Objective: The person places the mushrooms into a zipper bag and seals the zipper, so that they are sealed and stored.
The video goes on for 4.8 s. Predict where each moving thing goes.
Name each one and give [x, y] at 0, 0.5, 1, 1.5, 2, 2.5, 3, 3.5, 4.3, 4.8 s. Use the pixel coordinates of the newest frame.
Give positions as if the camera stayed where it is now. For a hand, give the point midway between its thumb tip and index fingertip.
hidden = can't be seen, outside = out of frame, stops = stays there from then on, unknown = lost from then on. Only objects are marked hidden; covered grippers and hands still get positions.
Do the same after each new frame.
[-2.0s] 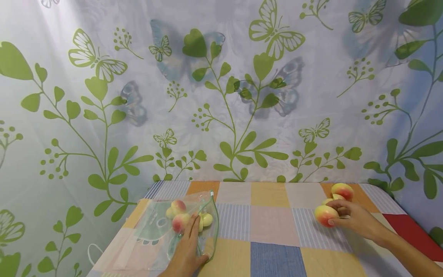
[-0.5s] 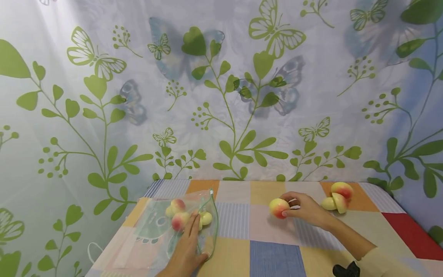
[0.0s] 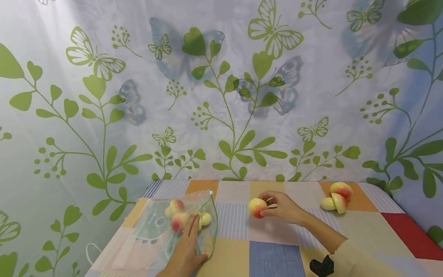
yellow and red toy mushroom: [258, 208] [233, 214] [218, 219] [211, 221] [207, 220] [206, 220] [201, 218] [194, 217] stops
right hand: [262, 209] [238, 215] [222, 220] [217, 222] [212, 218] [210, 220] [206, 220] [209, 218] [226, 210] [236, 208]

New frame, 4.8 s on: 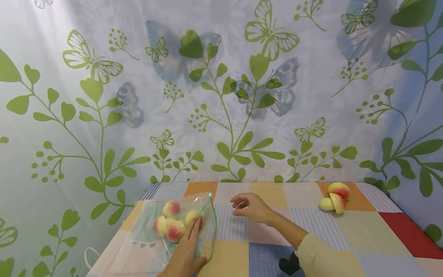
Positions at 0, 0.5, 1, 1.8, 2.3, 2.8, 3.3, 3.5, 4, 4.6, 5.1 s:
yellow and red toy mushroom: [333, 203] [333, 203] [333, 203] [333, 203] [333, 203] [333, 203] [333, 203] [332, 203] [332, 202] [327, 199] [311, 198]
right hand: [235, 209] [248, 206] [261, 204] [286, 199] [306, 194] [324, 191] [338, 193] [340, 195] [339, 200] [334, 199] [318, 198]

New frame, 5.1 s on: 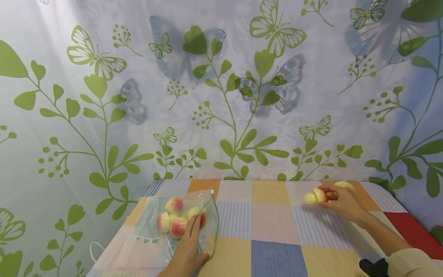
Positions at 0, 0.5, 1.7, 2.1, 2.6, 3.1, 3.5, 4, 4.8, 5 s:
yellow and red toy mushroom: [316, 197] [302, 199] [268, 202] [255, 203] [238, 205] [220, 207] [215, 211] [213, 217] [208, 215] [207, 214]
right hand: [322, 197] [308, 199] [274, 202] [261, 203] [244, 204] [226, 208] [221, 212] [217, 217] [213, 216] [213, 215]

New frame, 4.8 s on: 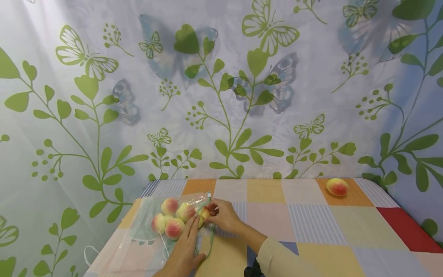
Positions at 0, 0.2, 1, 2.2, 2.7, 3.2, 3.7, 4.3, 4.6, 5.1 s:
right hand: [208, 217] [208, 216] [217, 210] [242, 202] [259, 197] [275, 191] [288, 188] [308, 181] [317, 178] [331, 174]

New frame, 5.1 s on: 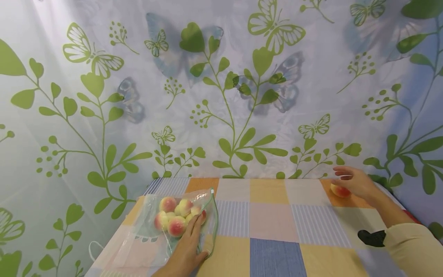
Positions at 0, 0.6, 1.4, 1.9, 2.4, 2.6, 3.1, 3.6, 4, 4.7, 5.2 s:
yellow and red toy mushroom: [341, 189] [340, 187] [343, 187] [341, 186] [336, 183] [333, 182] [320, 182] [307, 185] [296, 188] [280, 194] [263, 196]
right hand: [336, 175] [346, 182] [348, 187] [346, 185] [341, 181] [338, 182] [325, 182] [312, 183] [301, 188] [285, 194] [269, 197]

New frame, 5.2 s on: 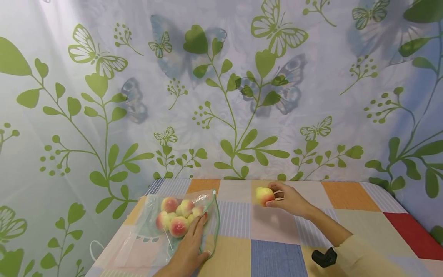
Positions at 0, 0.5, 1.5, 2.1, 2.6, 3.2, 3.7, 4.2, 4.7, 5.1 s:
yellow and red toy mushroom: [264, 196] [250, 201] [224, 210] [215, 215] [213, 216] [202, 216] stops
left hand: [211, 235] [211, 235] [210, 236] [210, 237] [210, 237] [210, 238] [210, 238] [213, 239] [217, 242] [219, 238]
right hand: [270, 198] [256, 202] [229, 213] [220, 217] [217, 216] [211, 220] [218, 213] [228, 210] [235, 208] [229, 204]

